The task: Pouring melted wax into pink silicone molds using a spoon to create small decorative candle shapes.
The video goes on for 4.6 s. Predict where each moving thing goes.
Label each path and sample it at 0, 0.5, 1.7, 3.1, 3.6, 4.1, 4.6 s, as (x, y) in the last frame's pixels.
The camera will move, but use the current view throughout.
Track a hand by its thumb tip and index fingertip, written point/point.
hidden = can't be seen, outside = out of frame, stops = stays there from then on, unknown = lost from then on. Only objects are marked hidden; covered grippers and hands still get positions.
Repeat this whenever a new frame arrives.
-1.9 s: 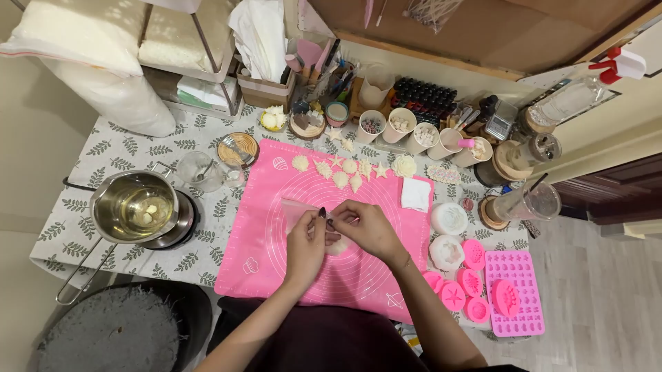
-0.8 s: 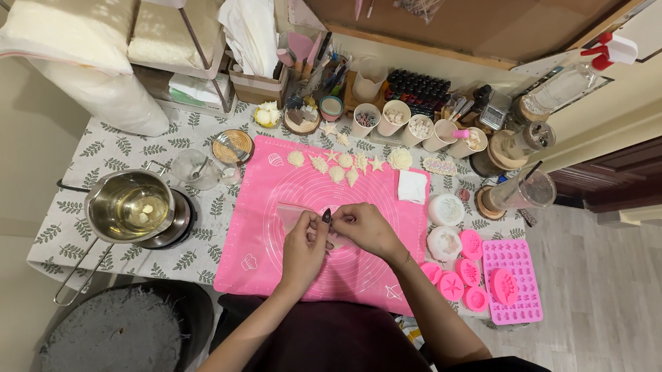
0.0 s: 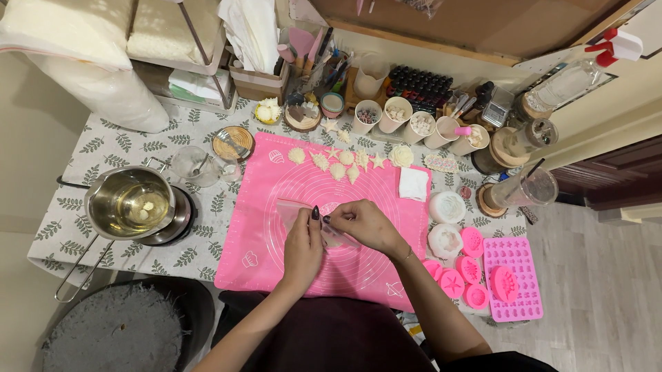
clear zip bag of white wax flakes: (327, 232) (325, 234) (323, 226) (318, 211) (323, 210) (321, 182) (323, 176)
left hand: (316, 215)/(319, 223) (317, 218)/(321, 228) (318, 216)/(317, 223) (285, 212)/(291, 215) (295, 216)/(306, 197) (302, 235)/(309, 196) (300, 205)/(302, 202)
right hand: (335, 221)/(332, 227) (336, 221)/(332, 224) (333, 208)/(335, 207) (320, 263)/(336, 204) (320, 243)/(323, 225) (357, 208)/(344, 199) (340, 205)/(330, 197)

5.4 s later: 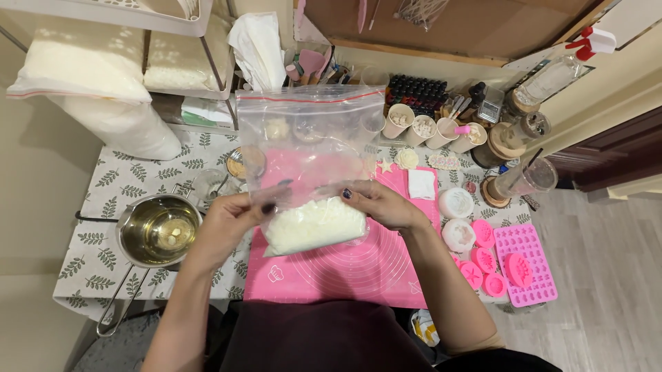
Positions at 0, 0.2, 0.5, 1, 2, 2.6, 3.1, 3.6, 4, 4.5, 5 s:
clear zip bag of white wax flakes: (311, 174) (306, 177) (311, 188) (311, 196) (312, 208) (314, 210) (307, 216) (326, 226) (339, 220) (353, 230) (365, 237)
left hand: (269, 209)/(279, 194) (296, 230)/(305, 205) (290, 228)/(298, 221) (290, 210)/(296, 196) (295, 203)/(298, 194) (299, 204)/(302, 197) (277, 215)/(283, 205) (320, 211)/(310, 209) (318, 209)/(311, 208) (336, 222)/(328, 221) (359, 227)/(354, 225)
right hand: (346, 195)/(328, 194) (342, 207)/(325, 198) (338, 222)/(326, 215) (345, 202)/(334, 196) (349, 186)/(340, 184) (345, 189)/(337, 186) (337, 195)/(328, 192) (339, 214)/(322, 205) (368, 207)/(363, 208) (372, 215)/(361, 211) (375, 226)/(369, 220)

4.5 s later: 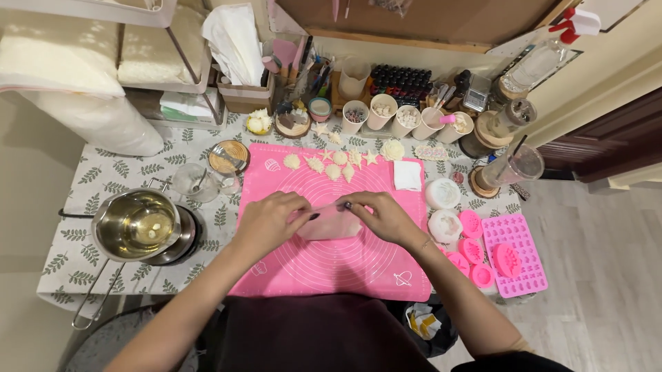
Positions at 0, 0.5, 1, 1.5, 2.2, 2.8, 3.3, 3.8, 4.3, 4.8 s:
clear zip bag of white wax flakes: (330, 222) (345, 229) (345, 224) (343, 218) (343, 203) (291, 202) (153, 163) (100, 16) (112, 10) (125, 50)
left hand: (311, 213)/(304, 213) (336, 219)/(331, 217) (327, 219)/(323, 216) (301, 219)/(297, 216) (336, 207)/(334, 210) (264, 203)/(265, 198) (123, 150)/(114, 135) outside outside (14, 239)/(22, 228)
right hand: (350, 207)/(339, 202) (353, 218)/(348, 212) (370, 211)/(366, 207) (381, 204)/(384, 200) (361, 216)/(359, 215) (313, 209)/(298, 213) (211, 158)/(204, 154) (120, 13)/(120, 11) (105, 36)/(150, 13) (264, 202)/(262, 198)

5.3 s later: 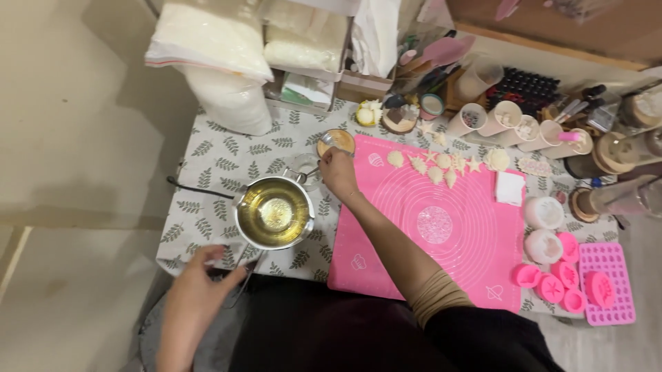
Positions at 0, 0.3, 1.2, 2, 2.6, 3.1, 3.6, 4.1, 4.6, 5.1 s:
small metal spoon: (312, 170) (308, 173) (290, 210) (288, 197) (287, 208) (291, 195) (285, 200) (284, 206) (298, 213) (293, 200)
left hand: (243, 269)/(219, 251) (257, 278)/(260, 272) (266, 270)/(270, 270) (271, 269)/(273, 274) (273, 270)/(276, 275) (276, 271)/(278, 277) (275, 268)/(278, 272) (276, 265)/(278, 272) (275, 263)/(276, 273) (276, 270)/(274, 279)
right hand: (322, 163)/(325, 161) (322, 166)/(323, 164) (307, 206)/(301, 201) (302, 205)/(293, 194) (305, 211)/(296, 198) (310, 199)/(308, 184) (306, 207)/(302, 199) (305, 207)/(300, 202) (310, 210)/(306, 202) (314, 208)/(308, 195)

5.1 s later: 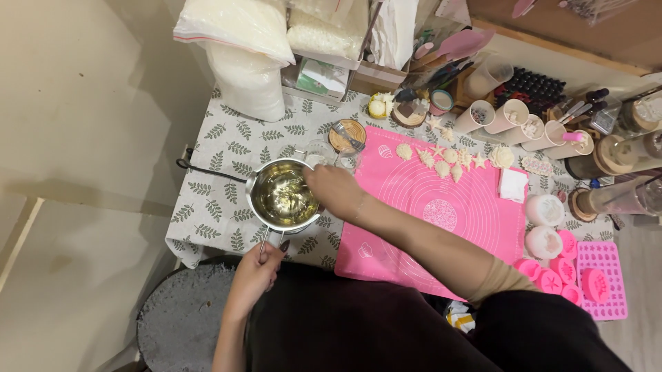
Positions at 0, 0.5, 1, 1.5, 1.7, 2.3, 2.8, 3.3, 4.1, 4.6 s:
small metal spoon: (299, 184) (291, 182) (285, 189) (294, 193) (287, 188) (295, 197) (284, 188) (281, 193) (273, 200) (291, 206)
right hand: (319, 192)/(314, 179) (311, 197)/(309, 182) (308, 192)/(301, 182) (310, 194)/(308, 188) (306, 193)/(304, 183) (312, 199)/(309, 191) (301, 196)/(300, 191) (302, 207)/(298, 192) (284, 200)/(280, 196) (308, 213)/(297, 202)

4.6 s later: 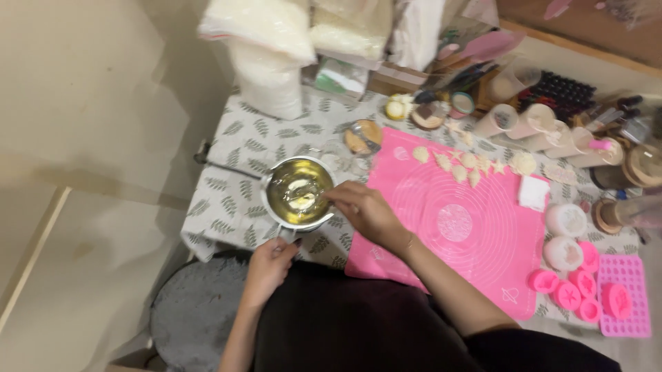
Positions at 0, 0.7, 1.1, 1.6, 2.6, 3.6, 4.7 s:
steel melting pot with long handle: (300, 193) (320, 193) (394, 190) (451, 196) (463, 205) (460, 205) (449, 207)
small metal spoon: (316, 198) (362, 197) (451, 198) (498, 200) (500, 209) (483, 214) (489, 216)
left hand: (295, 246)/(291, 257) (302, 250)/(295, 261) (370, 246)/(363, 255) (423, 248)/(409, 256) (442, 256)/(426, 265) (439, 254)/(426, 262) (430, 256)/(419, 264)
right hand: (332, 206)/(322, 195) (391, 202)/(379, 193) (488, 205)/(475, 198) (535, 206)/(520, 201) (532, 211)/(519, 205) (516, 214)/(501, 211) (524, 218)/(509, 215)

